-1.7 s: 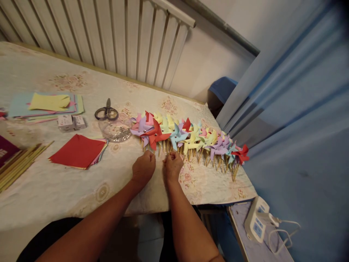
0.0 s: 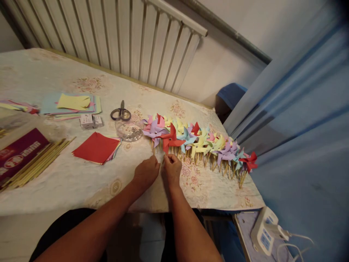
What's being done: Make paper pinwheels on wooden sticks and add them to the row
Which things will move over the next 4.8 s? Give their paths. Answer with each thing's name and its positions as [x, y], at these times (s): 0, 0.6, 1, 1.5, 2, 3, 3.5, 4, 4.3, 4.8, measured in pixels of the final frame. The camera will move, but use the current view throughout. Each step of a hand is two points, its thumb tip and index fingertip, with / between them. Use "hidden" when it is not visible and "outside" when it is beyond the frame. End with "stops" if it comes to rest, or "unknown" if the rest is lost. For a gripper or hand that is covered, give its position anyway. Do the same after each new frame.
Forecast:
left hand: [158, 163]/[156, 165] [154, 168]/[153, 171] [153, 168]/[152, 171] [153, 168]/[152, 171] [153, 168]/[151, 171] [145, 168]/[146, 171] [144, 166]/[145, 169] [142, 167]/[144, 168] [142, 168]/[144, 169] [141, 169]/[142, 171]
right hand: [166, 156]/[163, 159] [164, 156]/[160, 158] [163, 154]/[160, 157] [163, 154]/[159, 156] [163, 155]/[160, 155] [150, 163]/[147, 166] [148, 163]/[146, 166] stops

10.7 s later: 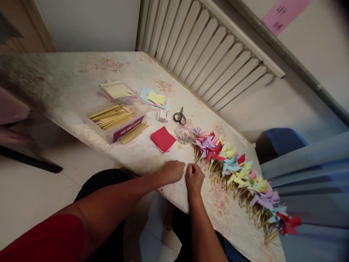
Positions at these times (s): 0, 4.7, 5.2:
right hand: [191, 166]/[187, 167] [167, 149]/[164, 143] [166, 150]/[164, 144]

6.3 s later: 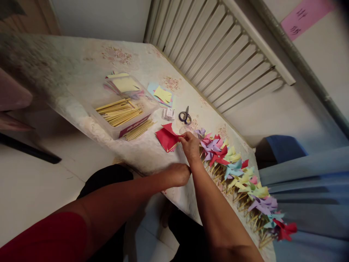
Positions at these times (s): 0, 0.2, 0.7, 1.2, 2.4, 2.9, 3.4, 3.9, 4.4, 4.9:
red paper square with diagonal cuts: [171, 134] [179, 129] [190, 139] [203, 162] [186, 178] [186, 180] [188, 180] [188, 180] [187, 181] [188, 185]
left hand: [189, 176]/[189, 177] [191, 174]/[189, 175] [188, 169]/[189, 172] [183, 156]/[184, 157] [186, 155]/[187, 156] [186, 157]/[187, 158] [187, 158]/[188, 159] [187, 159]/[188, 160] [188, 157]/[188, 158] [198, 171]/[200, 164]
right hand: [180, 137]/[181, 139] [186, 134]/[187, 138] [205, 143]/[204, 146] [213, 171]/[209, 171] [172, 181]/[181, 167] [168, 184]/[180, 166] [165, 187]/[175, 167] [165, 188]/[173, 167] [170, 185]/[184, 166] [169, 185]/[179, 168]

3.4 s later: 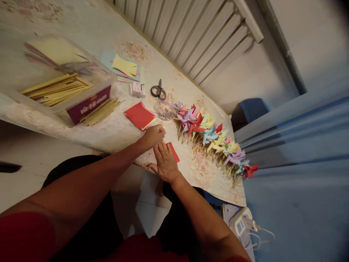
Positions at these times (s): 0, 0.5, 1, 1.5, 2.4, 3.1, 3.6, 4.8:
red paper square with diagonal cuts: [167, 154] [167, 154] [166, 155] [167, 158] [167, 162] [167, 157] stops
left hand: [163, 134]/[164, 135] [163, 135]/[164, 136] [163, 133]/[164, 134] [175, 143]/[178, 137] [174, 148]/[177, 142] [168, 137]/[170, 137] [163, 136]/[165, 136] [167, 137]/[167, 138]
right hand: [146, 166]/[154, 145] [146, 166]/[151, 146] [151, 162]/[161, 142] [150, 162]/[158, 146] [153, 166]/[167, 149] [171, 176]/[178, 164] [177, 169]/[178, 159] [173, 150]/[171, 143]

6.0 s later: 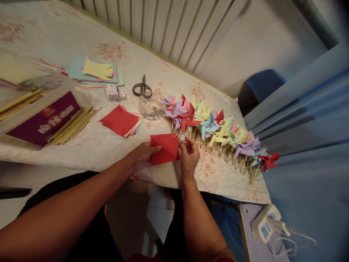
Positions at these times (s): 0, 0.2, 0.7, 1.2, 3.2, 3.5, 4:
red paper square with diagonal cuts: [165, 148] [161, 140] [159, 135] [163, 134] [162, 138] [165, 143] [172, 150]
left hand: [166, 148]/[166, 145] [161, 140]/[161, 137] [158, 135]/[159, 132] [163, 138]/[163, 138] [166, 144]/[162, 143] [166, 147]/[164, 144] [165, 153]/[167, 150]
right hand: [183, 144]/[185, 139] [184, 147]/[183, 143] [168, 152]/[162, 143] [169, 146]/[167, 146] [173, 146]/[172, 147] [180, 143]/[180, 144] [168, 150]/[170, 147]

